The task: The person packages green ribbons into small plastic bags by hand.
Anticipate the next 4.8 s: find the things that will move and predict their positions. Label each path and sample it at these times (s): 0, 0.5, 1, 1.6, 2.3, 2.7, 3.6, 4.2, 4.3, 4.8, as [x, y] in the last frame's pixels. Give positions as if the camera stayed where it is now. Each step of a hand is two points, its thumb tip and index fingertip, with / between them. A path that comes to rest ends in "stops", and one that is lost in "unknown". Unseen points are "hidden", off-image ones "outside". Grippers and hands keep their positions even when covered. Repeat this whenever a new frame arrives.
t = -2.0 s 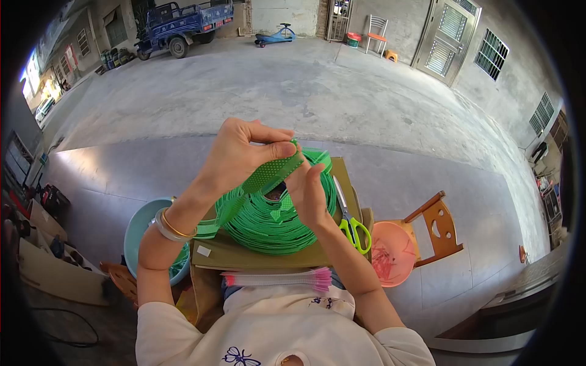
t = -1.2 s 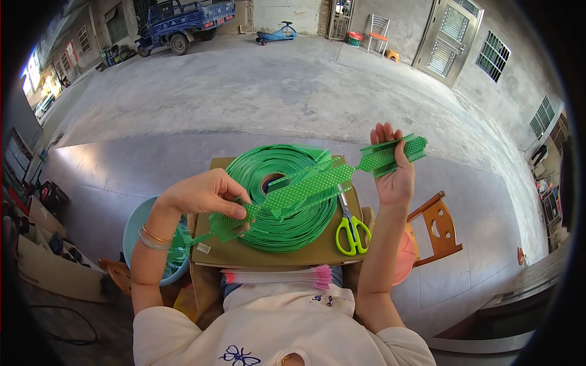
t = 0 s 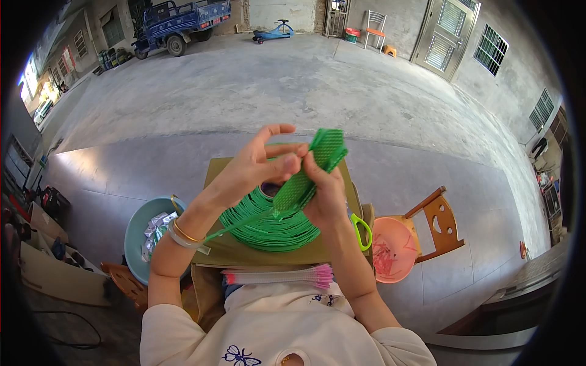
green dotted ribbon strip: [309, 174] [318, 193] [304, 190] [294, 187] [286, 195] [318, 179] [290, 215] [286, 217] [287, 222] [279, 199]
left hand: [296, 166]/[302, 149] [257, 238]/[261, 232] [328, 164]/[326, 161] [311, 158]/[306, 158] [300, 159]/[295, 159] [277, 233]/[285, 224] [294, 188]/[297, 177] [280, 190]/[278, 187] [282, 190]/[277, 180] [262, 174]/[272, 179]
right hand: [312, 152]/[300, 155] [384, 148]/[378, 143] [347, 157]/[297, 151] [282, 179]/[273, 173] [279, 178]/[264, 182] [357, 145]/[350, 143] [313, 178]/[273, 184] [273, 225]/[265, 223] [273, 230]/[265, 230] [295, 208]/[291, 190]

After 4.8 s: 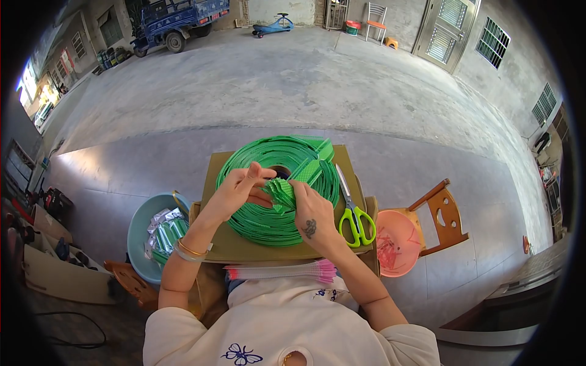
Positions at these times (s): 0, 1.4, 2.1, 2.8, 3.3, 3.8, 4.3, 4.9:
green dotted ribbon strip: [280, 193] [309, 190] [313, 179] [322, 178] [293, 198] [288, 204] [329, 172] [327, 175]
left hand: [262, 167]/[272, 172] [286, 224]/[303, 218] [292, 207]/[290, 208] [301, 208]/[303, 202] [274, 184]/[279, 157] [272, 190]/[276, 174] [283, 270]/[286, 262] [283, 260]/[279, 259]
right hand: [297, 201]/[292, 183] [316, 179]/[295, 179] [316, 177]/[297, 176] [323, 180]/[309, 176] [293, 201]/[282, 211] [285, 209]/[283, 222] [330, 178]/[320, 192] [326, 181]/[315, 194]

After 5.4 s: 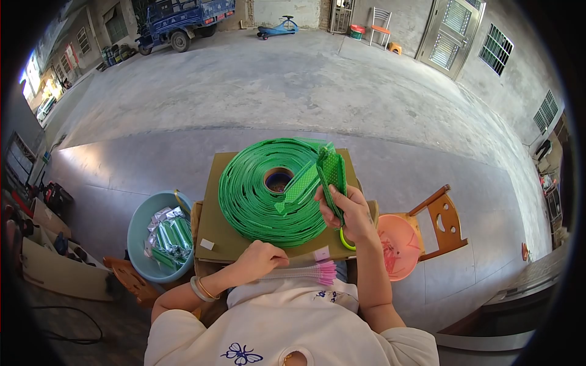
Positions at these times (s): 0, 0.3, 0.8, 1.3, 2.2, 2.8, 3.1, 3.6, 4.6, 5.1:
green dotted ribbon strip: [331, 178] [329, 189] [327, 179] [320, 185] [294, 209] [295, 199] [294, 204] [277, 189] [254, 183] [260, 183]
clear plastic bag with white header: [304, 257] [273, 193] [308, 182] [272, 185] [277, 176] [283, 165] [284, 169] [258, 164] [251, 180] [258, 180]
left hand: [284, 264]/[285, 263] [260, 202]/[264, 199] [276, 218]/[289, 189] [259, 182]/[265, 166] [279, 201]/[304, 182] [273, 199]/[290, 193] [278, 208]/[296, 203] [268, 203]/[281, 192] [276, 220]/[275, 185] [272, 213]/[260, 185]
right hand: [331, 184]/[318, 197] [328, 195]/[313, 199] [327, 181]/[314, 188] [320, 183]/[306, 190] [296, 207]/[292, 221] [290, 200]/[284, 212] [287, 213]/[280, 221] [292, 197]/[281, 200] [263, 221]/[267, 191] [284, 220]/[284, 209]

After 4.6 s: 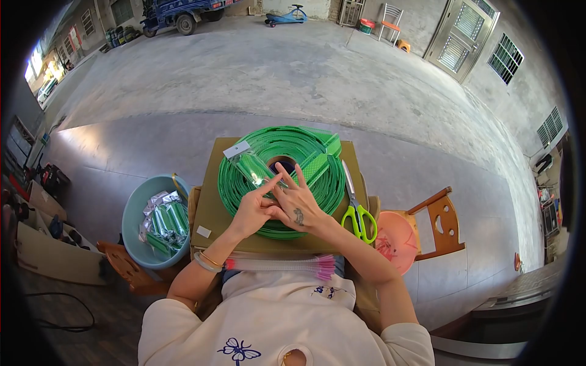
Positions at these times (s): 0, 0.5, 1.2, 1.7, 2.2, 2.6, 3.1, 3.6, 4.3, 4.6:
green dotted ribbon strip: [256, 171] [263, 171] [268, 168] [270, 170] [271, 171] [271, 172] [269, 174] [267, 172] [265, 175] [269, 177]
clear plastic bag with white header: [254, 167] [261, 168] [268, 168] [270, 168] [271, 169] [271, 170] [269, 171] [267, 170] [265, 173] [269, 176]
left hand: [277, 210]/[279, 174] [274, 203]/[262, 173] [270, 196]/[260, 171] [273, 202]/[265, 178] unknown
right hand: [265, 212]/[270, 180] [287, 211]/[287, 200] [351, 181]/[354, 178] [375, 226]/[376, 227] [377, 227]/[375, 227] [369, 228]/[365, 224] [367, 232]/[363, 230] [391, 217]/[388, 216] [388, 247]/[389, 238] [412, 191]/[412, 191]

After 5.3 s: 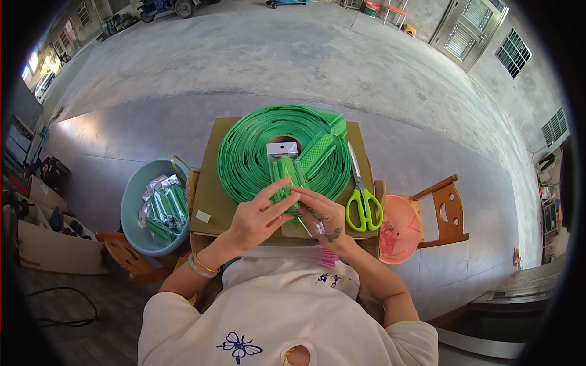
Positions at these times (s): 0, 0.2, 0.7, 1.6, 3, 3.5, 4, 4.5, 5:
green dotted ribbon strip: [287, 177] [287, 179] [285, 186] [285, 186] [287, 176] [152, 146] [168, 206] hidden hidden
clear plastic bag with white header: [287, 171] [286, 173] [284, 182] [285, 181] [288, 165] [149, 140] [167, 204] hidden hidden
left hand: [285, 213]/[294, 194] [287, 215]/[297, 204] [285, 225]/[280, 217] [276, 217]/[273, 221] [283, 208]/[287, 208] [160, 170]/[168, 173] [168, 187]/[162, 186] [276, 149]/[272, 130] [331, 144]/[320, 135]
right hand: [302, 211]/[297, 194] [301, 214]/[300, 201] [306, 220]/[307, 218] [300, 216]/[305, 219] [301, 208]/[300, 207] [337, 190]/[330, 191] [322, 244]/[328, 238] [363, 203]/[369, 206] [356, 204]/[367, 203]

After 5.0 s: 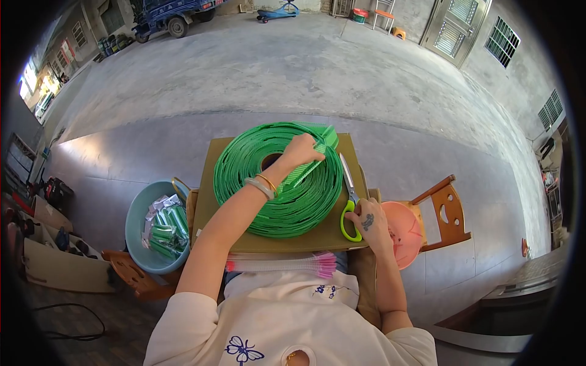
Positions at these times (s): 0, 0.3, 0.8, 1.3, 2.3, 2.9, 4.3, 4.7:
scissors with lime green handles: [352, 205] [352, 205] [352, 205] [352, 205] [352, 205] [390, 191] [330, 221] [330, 221]
left hand: [321, 158]/[311, 149] [194, 80]/[197, 81] [137, 204]/[117, 187] [222, 229]/[216, 211] [252, 255]/[245, 233] [321, 206]/[316, 205] [291, 176]/[292, 181] [291, 176]/[292, 181]
right hand: [350, 215]/[360, 212] [352, 217]/[362, 211] [351, 216]/[364, 202] [351, 216]/[365, 201] [351, 215]/[365, 202] [388, 196]/[380, 203] [348, 230]/[328, 249] [347, 232]/[333, 249]

